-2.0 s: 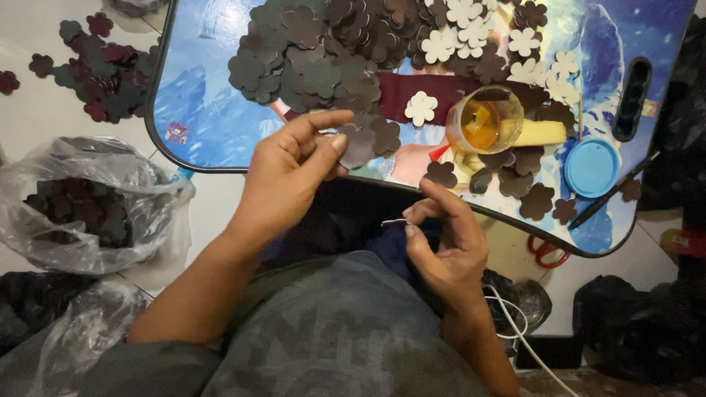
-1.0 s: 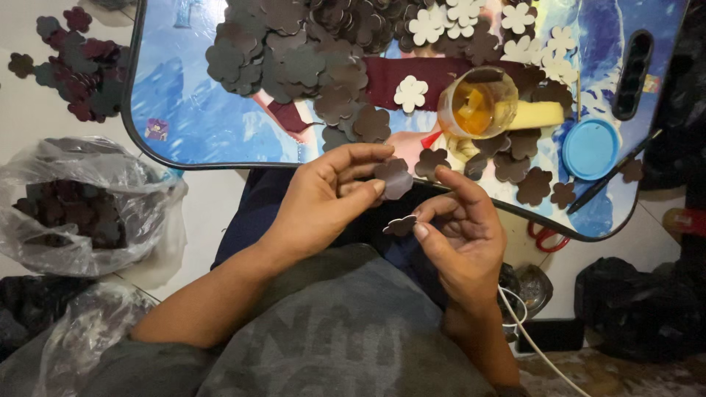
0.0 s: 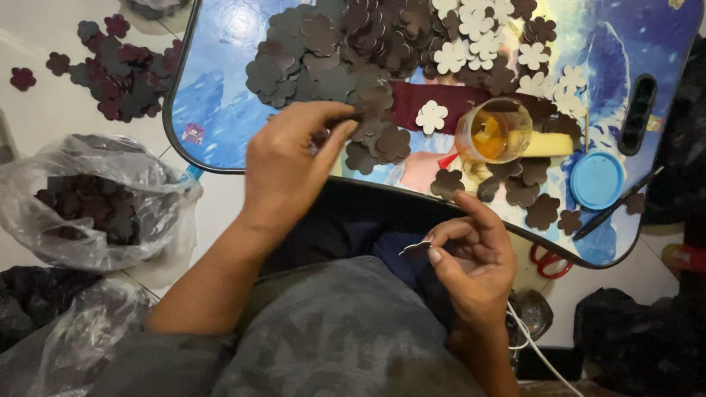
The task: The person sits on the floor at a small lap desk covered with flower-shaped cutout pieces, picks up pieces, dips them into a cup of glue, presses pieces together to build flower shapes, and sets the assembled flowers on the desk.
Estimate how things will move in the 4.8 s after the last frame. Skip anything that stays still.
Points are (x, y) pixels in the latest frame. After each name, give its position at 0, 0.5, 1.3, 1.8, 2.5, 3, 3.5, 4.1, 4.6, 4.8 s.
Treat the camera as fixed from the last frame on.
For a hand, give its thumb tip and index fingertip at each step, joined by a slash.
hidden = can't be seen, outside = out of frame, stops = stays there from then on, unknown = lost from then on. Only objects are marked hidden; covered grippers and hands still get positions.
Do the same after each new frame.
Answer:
small brown flower cutout: (416, 247) (419, 243) (405, 220) (423, 235) (430, 216) (420, 217) (420, 216) (417, 208) stops
large glossy brown flower cutout: (355, 117) hidden hidden (329, 127) stops
large brown flower cutout: (393, 143) (393, 143) (394, 159) (400, 180) (414, 210) (417, 216) (418, 214) (416, 207) stops
left hand: (351, 130)/(345, 112) (355, 135)/(358, 93) (386, 157)/(388, 150) (384, 169)/(388, 154) (400, 185)/(418, 163) (402, 189)/(419, 165) (400, 185)/(414, 162) (415, 211)/(406, 147) (407, 204)/(397, 145) (409, 205)/(396, 145)
right hand: (434, 252)/(461, 195) (436, 247)/(465, 191) (416, 224)/(447, 169) (442, 235)/(489, 170) (449, 220)/(489, 163) (443, 222)/(489, 160) (442, 219)/(491, 162) (438, 215)/(495, 163) (446, 219)/(499, 169) (435, 219)/(489, 167)

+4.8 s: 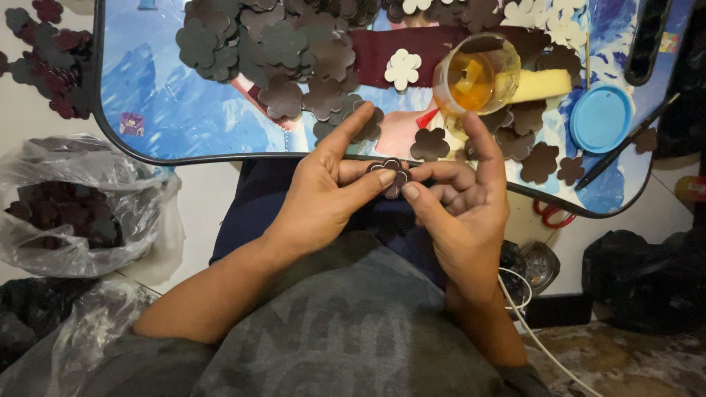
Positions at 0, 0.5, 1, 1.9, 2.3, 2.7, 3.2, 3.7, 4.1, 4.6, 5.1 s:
small brown flower cutout: (390, 179) (395, 180) (397, 186) (396, 185) (395, 182) (396, 181) (371, 83) outside stops
large brown flower cutout: (389, 178) (394, 179) (396, 185) (395, 184) (395, 180) (396, 180) (371, 82) outside stops
small white-backed brown flower cutout: (403, 68) (403, 68) (403, 68) (403, 68) (403, 68) (403, 68) (403, 68) (407, 66) (410, 64) (403, 68) (404, 138)
left hand: (384, 176)/(365, 108) (389, 179)/(371, 105) (384, 188)/(359, 102) (384, 186)/(353, 100) (383, 182)/(348, 96) (385, 182)/(350, 97) outside (413, 77)/(417, 46) (404, 93)/(409, 67) (380, 79)/(383, 46) (385, 139)/(358, 51)
right hand: (414, 189)/(472, 121) (410, 185)/(462, 117) (415, 185)/(454, 121) (421, 178)/(457, 118) (404, 194)/(450, 122) (407, 195)/(459, 126) (459, 182)/(512, 125) (449, 112)/(487, 80) (437, 105)/(477, 84) (450, 124)/(496, 102) (438, 193)/(447, 165)

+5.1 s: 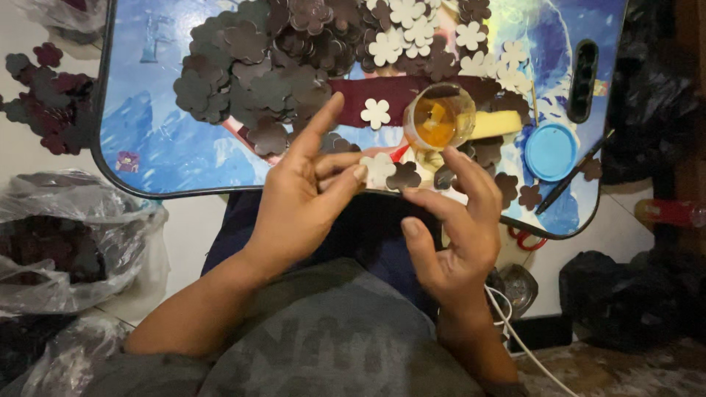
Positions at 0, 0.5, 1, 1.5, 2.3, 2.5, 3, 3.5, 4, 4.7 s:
small white-backed brown flower cutout: (377, 171) (386, 186) (379, 189) (359, 258) (372, 234) (371, 234) (371, 234) (366, 233) (365, 235) (388, 234)
large dark brown flower cutout: (343, 156) (343, 156) (343, 156) (343, 156) (343, 156) (343, 156) (349, 162) (336, 167) (348, 172) (379, 221)
left hand: (360, 173)/(335, 99) (367, 187)/(345, 111) (361, 184)/(337, 110) (351, 247)/(348, 224) (341, 162)/(340, 141) (344, 159)/(340, 145) (338, 158)/(350, 151) (333, 160)/(333, 150) (334, 173)/(334, 153) (365, 213)/(382, 206)
right hand: (408, 219)/(415, 194) (403, 206)/(386, 187) (440, 211)/(444, 186) (372, 258)/(399, 208) (386, 242)/(417, 194) (384, 243)/(415, 196) (383, 242)/(414, 196) (379, 241)/(406, 197) (378, 243)/(405, 196) (406, 234)/(429, 179)

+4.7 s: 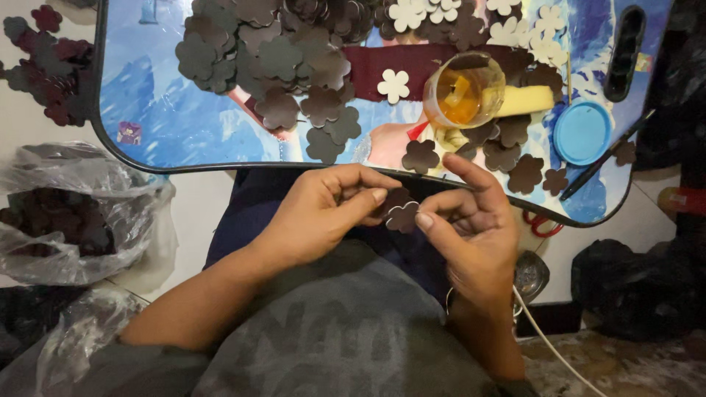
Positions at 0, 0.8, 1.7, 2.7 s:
small white-backed brown flower cutout: (403, 217) (392, 210) (393, 202) (388, 199)
left hand: (379, 194)/(397, 187) (372, 198)/(394, 169) (381, 205)/(387, 155) (380, 199)/(371, 132)
right hand: (422, 218)/(450, 159) (413, 208)/(440, 153) (407, 202)/(439, 149) (404, 204)/(439, 146)

